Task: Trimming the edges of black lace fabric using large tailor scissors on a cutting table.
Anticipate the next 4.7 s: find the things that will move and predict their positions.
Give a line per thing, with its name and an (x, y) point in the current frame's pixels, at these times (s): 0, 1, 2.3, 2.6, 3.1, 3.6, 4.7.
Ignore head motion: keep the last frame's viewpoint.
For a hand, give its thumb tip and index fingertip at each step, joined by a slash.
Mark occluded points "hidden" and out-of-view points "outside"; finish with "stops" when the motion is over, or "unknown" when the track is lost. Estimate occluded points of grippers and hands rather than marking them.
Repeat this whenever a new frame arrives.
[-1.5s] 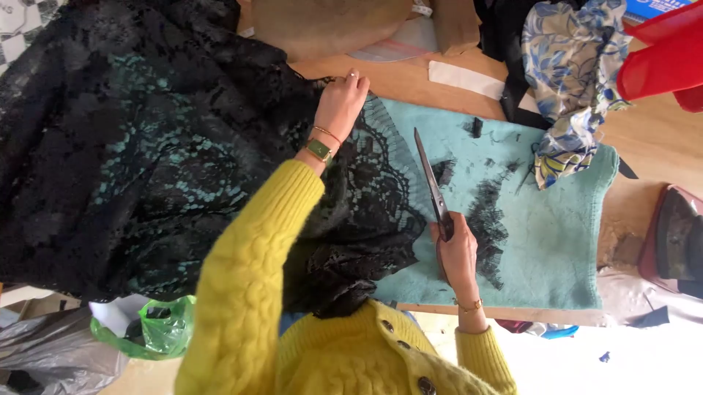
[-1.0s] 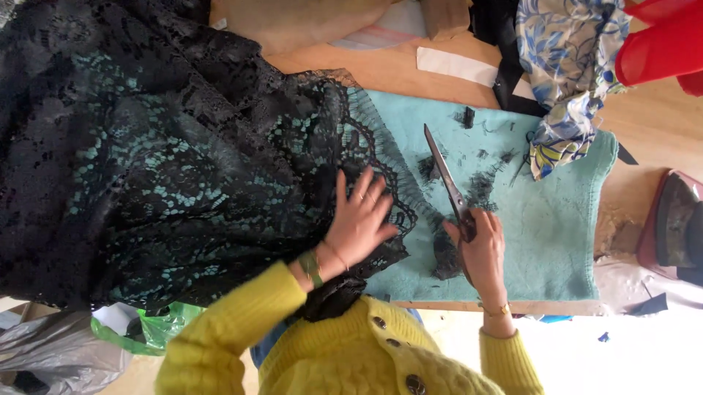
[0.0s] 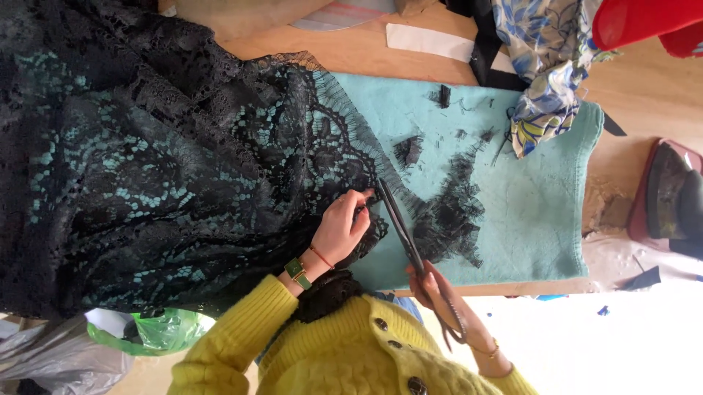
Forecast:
large tailor scissors: (416, 261) (375, 257) (385, 250) (385, 249) (389, 249) (396, 248) (429, 222)
black lace fabric: (181, 170) (156, 162) (157, 168) (153, 167) (153, 167) (155, 167) (164, 165)
left hand: (364, 211)/(362, 208) (354, 203)/(352, 200) (345, 202)/(345, 202) (348, 199)/(347, 197) (346, 199)/(345, 199) (344, 202)/(344, 201) (352, 201)/(350, 200)
right hand: (426, 277)/(402, 275) (384, 267)/(364, 267) (392, 253)/(371, 258) (392, 251)/(370, 259) (397, 249)/(377, 260) (406, 251)/(381, 259) (433, 225)/(430, 242)

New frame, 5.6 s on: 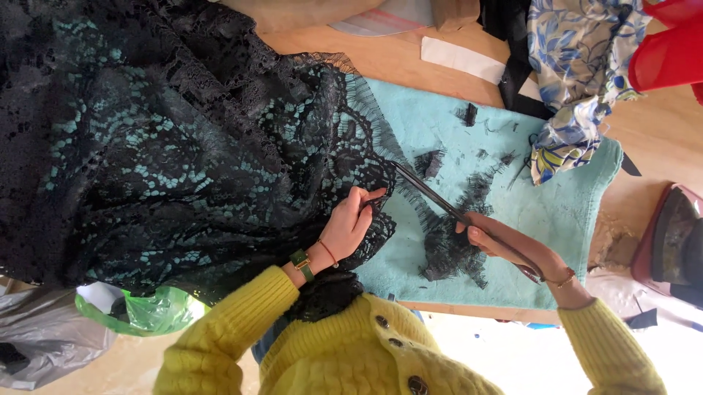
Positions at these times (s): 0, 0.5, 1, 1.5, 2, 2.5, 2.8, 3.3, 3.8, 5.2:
large tailor scissors: (462, 218) (463, 219) (457, 216) (458, 214) (456, 208) (456, 200) (464, 202) (452, 197) (451, 198) (446, 206)
right hand: (468, 225)/(457, 239) (470, 224)/(457, 239) (463, 220)/(448, 238) (461, 217)/(452, 233) (460, 213)/(444, 223) (457, 205)/(449, 211) (462, 207)/(450, 204) (454, 202)/(439, 202) (454, 204)/(439, 205) (452, 205)/(437, 224)

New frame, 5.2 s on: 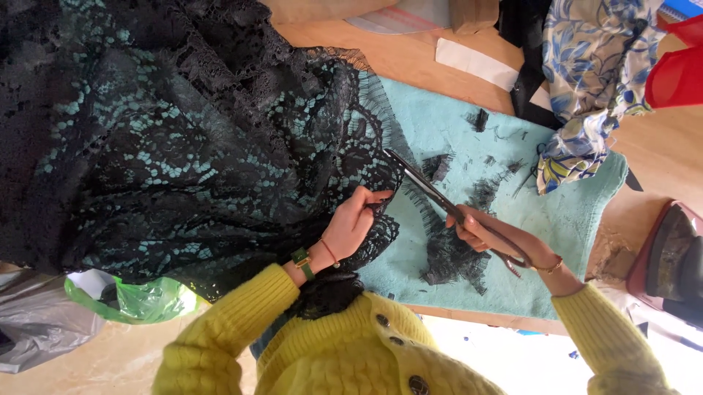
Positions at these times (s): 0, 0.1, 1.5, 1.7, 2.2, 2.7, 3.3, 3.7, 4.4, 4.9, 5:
large tailor scissors: (455, 213) (454, 216) (381, 213) (380, 213) (383, 213) (385, 210) (396, 202) (400, 207) (464, 265) (454, 248) (453, 245)
black lace fabric: (193, 140) (193, 140) (184, 131) (184, 127) (186, 126) (187, 124) (190, 123) (187, 130) (191, 142) (194, 155) (191, 155)
left hand: (369, 211)/(372, 212) (350, 202)/(355, 197) (361, 158)/(355, 158) (358, 158)/(355, 155) (358, 159)/(354, 153) (358, 157)/(355, 152) (359, 157)/(355, 153) (367, 181)/(359, 155) (385, 240)/(382, 212) (384, 239)/(381, 194) (382, 239)/(379, 194)
right hand: (462, 212)/(444, 229) (466, 218)/(441, 234) (382, 220)/(365, 214) (382, 216)/(362, 217) (390, 216)/(365, 217) (398, 206)/(367, 231) (405, 194)/(391, 223) (403, 213)/(391, 224) (473, 288)/(444, 272) (472, 260)/(434, 261) (466, 252)/(434, 259)

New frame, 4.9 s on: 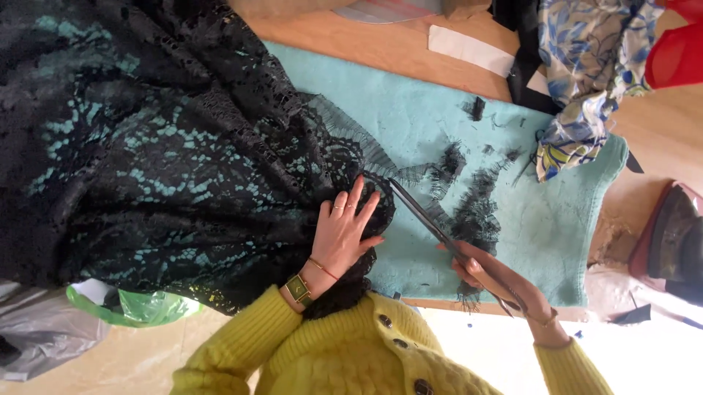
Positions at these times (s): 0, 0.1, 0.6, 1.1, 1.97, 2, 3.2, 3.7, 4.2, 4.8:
large tailor scissors: (453, 247) (451, 244) (452, 237) (454, 231) (457, 208) (457, 208) (455, 198) (466, 219) (463, 233) (439, 246)
left hand: (381, 238)/(376, 193) (379, 238)/(374, 193) (381, 235)/(374, 192) (380, 235)/(374, 193) (379, 234)/(375, 194) (379, 234)/(375, 194) (379, 234)/(375, 195) (393, 236)/(386, 221) (375, 204)/(361, 194) (395, 222)/(370, 207)
right hand: (470, 260)/(433, 260) (465, 252)/(433, 258) (463, 239)/(436, 239) (463, 233)/(438, 234) (461, 223)/(448, 206) (461, 223)/(450, 206) (458, 207)/(440, 198) (476, 228)/(453, 225) (483, 248)/(446, 231) (455, 259)/(419, 247)

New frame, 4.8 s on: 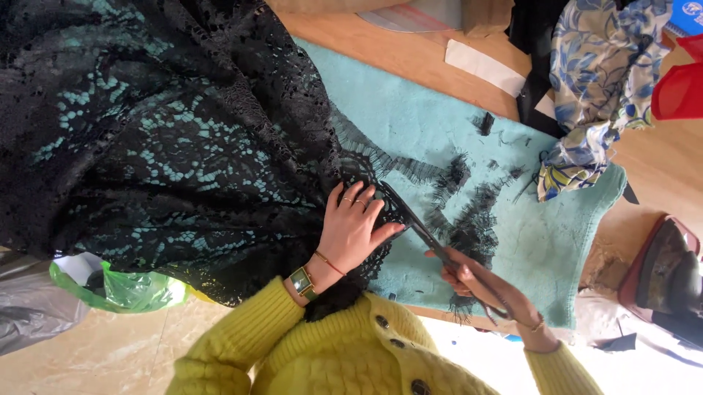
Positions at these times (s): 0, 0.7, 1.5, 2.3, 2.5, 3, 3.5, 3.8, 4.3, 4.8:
large tailor scissors: (442, 253) (405, 254) (398, 260) (393, 248) (392, 248) (393, 249) (400, 245) (402, 243) (407, 243) (412, 241)
left hand: (401, 226)/(377, 209) (377, 225)/(372, 229) (372, 215)/(364, 214) stops
right hand: (457, 267)/(420, 253) (410, 275)/(387, 258) (406, 275)/(382, 262) (394, 264)/(379, 252) (395, 263)/(378, 254) (401, 256)/(376, 260) (406, 256)/(385, 250) (406, 254)/(388, 250) (407, 249)/(394, 258) (417, 248)/(404, 261)

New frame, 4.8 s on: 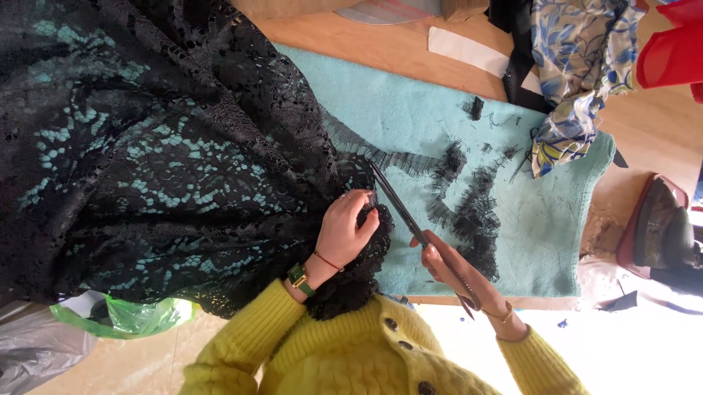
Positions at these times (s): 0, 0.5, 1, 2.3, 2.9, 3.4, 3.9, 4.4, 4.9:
large tailor scissors: (421, 236) (421, 227) (427, 223) (528, 254) (533, 242) (540, 240) stops
black lace fabric: (179, 162) (178, 163) (177, 165) (178, 166) (171, 168) (99, 161) (96, 156) (86, 176) (111, 173)
black lace fringe strip: (414, 163) (414, 163) (414, 163) (416, 173) (442, 173) (459, 182) (469, 165) stops
left hand: (374, 210)/(367, 212) (374, 211)/(366, 211) (374, 210)/(367, 210) (344, 167)/(339, 158) (363, 152)/(361, 153) (428, 218)/(423, 228) (289, 183)/(276, 169) (328, 139)/(341, 125) (215, 60)/(187, 73)
right hand: (426, 242)/(414, 256) (426, 230)/(415, 246) (427, 227)/(422, 237) (506, 271)/(534, 256) (507, 260)/(538, 247) (444, 269)/(485, 206) (475, 267)/(467, 258) (469, 356)/(449, 348) (491, 279)/(492, 269)

